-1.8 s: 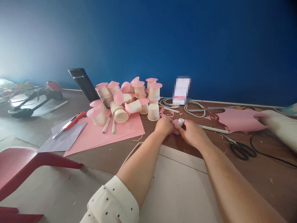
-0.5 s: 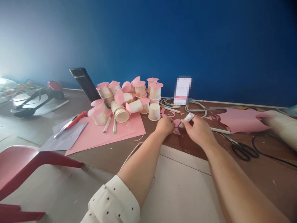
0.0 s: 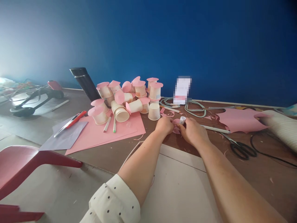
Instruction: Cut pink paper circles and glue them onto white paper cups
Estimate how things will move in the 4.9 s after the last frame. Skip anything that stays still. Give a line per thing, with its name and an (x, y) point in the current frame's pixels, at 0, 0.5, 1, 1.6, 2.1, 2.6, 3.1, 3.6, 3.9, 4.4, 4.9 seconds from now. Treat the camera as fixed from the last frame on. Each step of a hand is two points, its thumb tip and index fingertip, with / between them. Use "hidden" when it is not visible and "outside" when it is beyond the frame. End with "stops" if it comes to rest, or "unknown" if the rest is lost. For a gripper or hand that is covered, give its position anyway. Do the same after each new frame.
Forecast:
right hand: (179, 124)/(182, 125) (178, 122)/(180, 123) (179, 123)/(181, 124) (179, 124)/(181, 124) (179, 125)/(182, 126) (179, 125)/(182, 130) (177, 128)/(179, 129) (176, 131)/(179, 130) (180, 124)/(181, 126) (176, 125)/(177, 126) (175, 126)/(177, 123)

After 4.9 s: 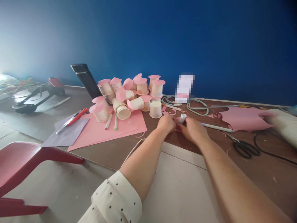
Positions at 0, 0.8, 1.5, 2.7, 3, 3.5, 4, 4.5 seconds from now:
white glue stick: (182, 119) (190, 116) (183, 119) (196, 117) (199, 117) (208, 113) (207, 112) (194, 114)
right hand: (177, 124)/(178, 121) (182, 118)/(185, 121) (178, 125)/(179, 122) (195, 114)/(193, 114) (198, 114)/(197, 113) (206, 111)/(208, 111) (206, 115)/(211, 112) (206, 107)/(210, 109)

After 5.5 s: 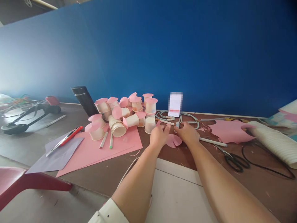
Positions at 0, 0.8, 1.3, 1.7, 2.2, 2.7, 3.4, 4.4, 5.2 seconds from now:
white glue stick: (178, 125) (177, 122) (183, 120) (183, 120) (185, 118) (181, 120) (180, 122) (179, 123) (176, 126)
left hand: (169, 125)/(169, 133) (160, 125)/(160, 125) (131, 138)/(128, 135) (133, 137)/(133, 134) (174, 121)/(172, 119) (166, 118)/(165, 118) (169, 119)/(169, 120) (170, 128)/(171, 121) (168, 129)/(171, 124)
right hand: (175, 126)/(181, 124) (177, 126)/(179, 125) (183, 123)/(184, 123) (183, 122)/(183, 123) (185, 120)/(184, 121) (186, 120)/(183, 121) (186, 120)/(186, 124) (185, 120)/(186, 123) (181, 122)/(181, 128)

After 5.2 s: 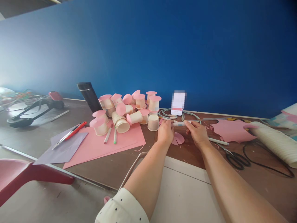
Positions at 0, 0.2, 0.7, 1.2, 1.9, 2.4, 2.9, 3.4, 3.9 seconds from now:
pink paper circle: (178, 138) (178, 138) (178, 138) (178, 138) (178, 138) (176, 133) (177, 134) (179, 124) (182, 121)
white glue stick: (179, 124) (179, 124) (180, 125) (187, 125) (186, 129) (186, 129) (186, 129) hidden hidden
left hand: (172, 127)/(174, 121) (173, 127)/(176, 123) (174, 128)/(176, 123) (171, 132)/(168, 130) (172, 134)/(170, 132) (170, 131)/(169, 132) (170, 131)/(170, 132) (171, 119)/(171, 123) (179, 125)/(177, 125)
right hand: (185, 120)/(184, 126) (185, 120)/(185, 126) (183, 121)/(184, 128) (189, 122)/(191, 121) (182, 133)/(186, 140) (180, 136)/(181, 135) (181, 135)/(182, 133) (186, 127)/(188, 127) (187, 126)/(189, 126)

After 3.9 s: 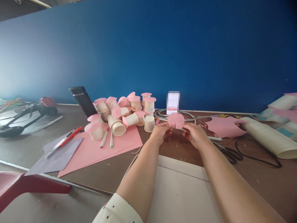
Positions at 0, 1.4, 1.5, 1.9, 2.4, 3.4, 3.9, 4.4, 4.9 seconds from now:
right hand: (181, 125)/(183, 125) (178, 126)/(180, 126) (178, 125)/(181, 126) (178, 125)/(180, 126) (177, 125)/(179, 125) (175, 125)/(177, 125) (175, 125)/(178, 125) stops

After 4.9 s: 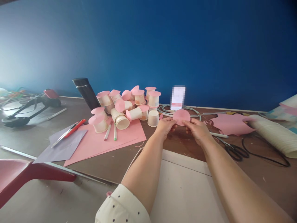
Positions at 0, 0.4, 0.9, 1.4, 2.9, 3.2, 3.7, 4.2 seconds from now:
left hand: (178, 120)/(178, 121) (182, 122)/(179, 122) (184, 123)/(179, 122) (183, 123)/(178, 122) (184, 124)/(180, 125) (183, 123)/(180, 125) (183, 123)/(180, 125) (179, 120)/(176, 122)
right hand: (180, 121)/(183, 122) (181, 120)/(182, 123) (181, 120)/(181, 121) (180, 120)/(181, 121) (181, 119)/(182, 122) (181, 117)/(181, 122) (180, 119)/(181, 122) (186, 117)/(185, 116)

